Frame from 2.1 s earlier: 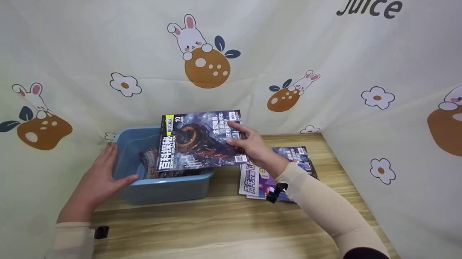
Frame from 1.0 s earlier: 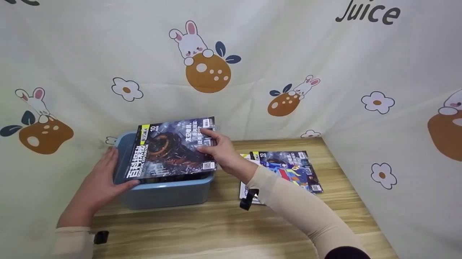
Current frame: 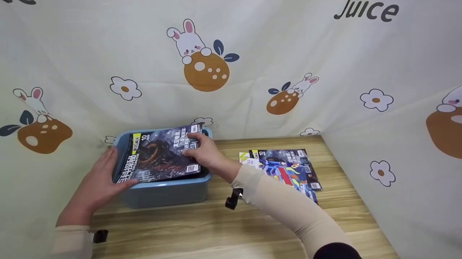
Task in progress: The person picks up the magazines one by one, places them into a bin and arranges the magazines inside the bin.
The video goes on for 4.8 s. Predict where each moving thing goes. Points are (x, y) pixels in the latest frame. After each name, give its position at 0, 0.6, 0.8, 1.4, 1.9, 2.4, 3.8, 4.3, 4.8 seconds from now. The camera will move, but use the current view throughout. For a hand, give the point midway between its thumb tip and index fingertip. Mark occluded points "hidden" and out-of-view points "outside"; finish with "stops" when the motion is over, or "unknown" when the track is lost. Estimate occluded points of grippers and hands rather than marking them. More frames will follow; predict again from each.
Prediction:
right hand: (181, 146) (179, 146) (178, 147) (183, 142) (215, 148) (254, 163) (299, 176) (296, 178) (291, 180)

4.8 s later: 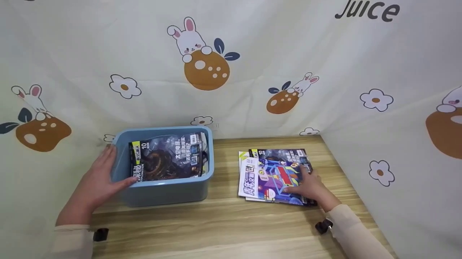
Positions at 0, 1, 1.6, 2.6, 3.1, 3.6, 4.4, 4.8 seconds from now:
colorful purple and white magazine: (274, 181) (273, 181) (273, 180) (272, 179) (269, 170) (266, 157) (253, 146) (244, 143)
right hand: (290, 179) (292, 177) (293, 177) (288, 173) (288, 165) (287, 154) (275, 142) (266, 137)

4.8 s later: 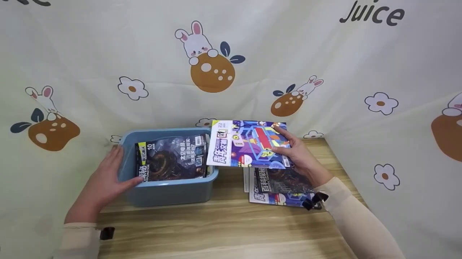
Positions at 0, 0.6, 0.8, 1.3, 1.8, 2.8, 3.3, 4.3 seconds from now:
colorful purple and white magazine: (250, 144) (229, 142) (223, 141) (211, 144) (203, 143) (179, 146) (173, 150) (166, 154)
right hand: (270, 139) (252, 136) (245, 134) (233, 136) (225, 135) (203, 137) (195, 139) (186, 143)

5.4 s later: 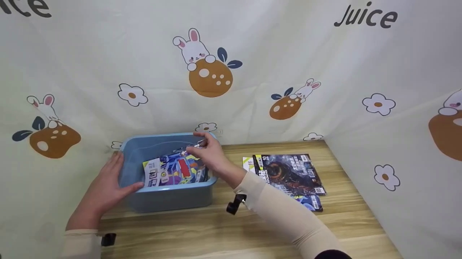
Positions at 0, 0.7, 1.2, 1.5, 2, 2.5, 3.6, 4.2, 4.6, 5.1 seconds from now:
right hand: (187, 144) (212, 151) (247, 162) (270, 164) (293, 167) (301, 169) (302, 172) stops

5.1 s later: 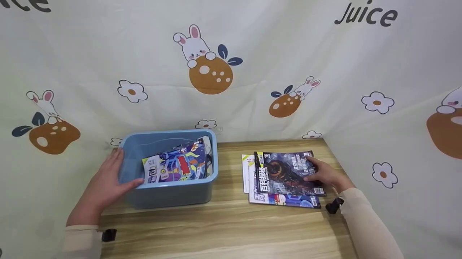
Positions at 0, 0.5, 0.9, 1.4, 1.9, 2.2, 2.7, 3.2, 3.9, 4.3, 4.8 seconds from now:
dark-covered science magazine: (289, 172) (289, 171) (289, 169) (286, 165) (283, 160) (281, 157) (276, 154) (271, 151) (264, 144) (256, 141) (243, 141)
right hand: (302, 170) (303, 167) (303, 162) (302, 159) (300, 156) (298, 153) (294, 151) (289, 147) (283, 141) (276, 138) (264, 136)

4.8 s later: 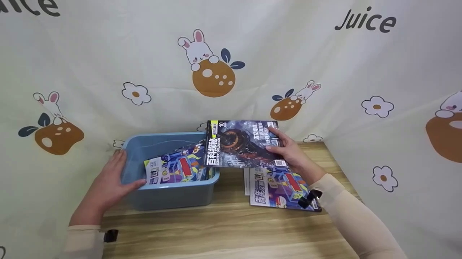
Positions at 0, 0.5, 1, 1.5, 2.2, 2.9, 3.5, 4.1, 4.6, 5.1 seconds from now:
dark-covered science magazine: (245, 143) (232, 144) (220, 146) (205, 148) (188, 151) (176, 152) (166, 156) (166, 156) (169, 158) (169, 159)
right hand: (265, 139) (252, 139) (241, 140) (228, 141) (210, 142) (198, 144) (189, 148) (188, 149) stops

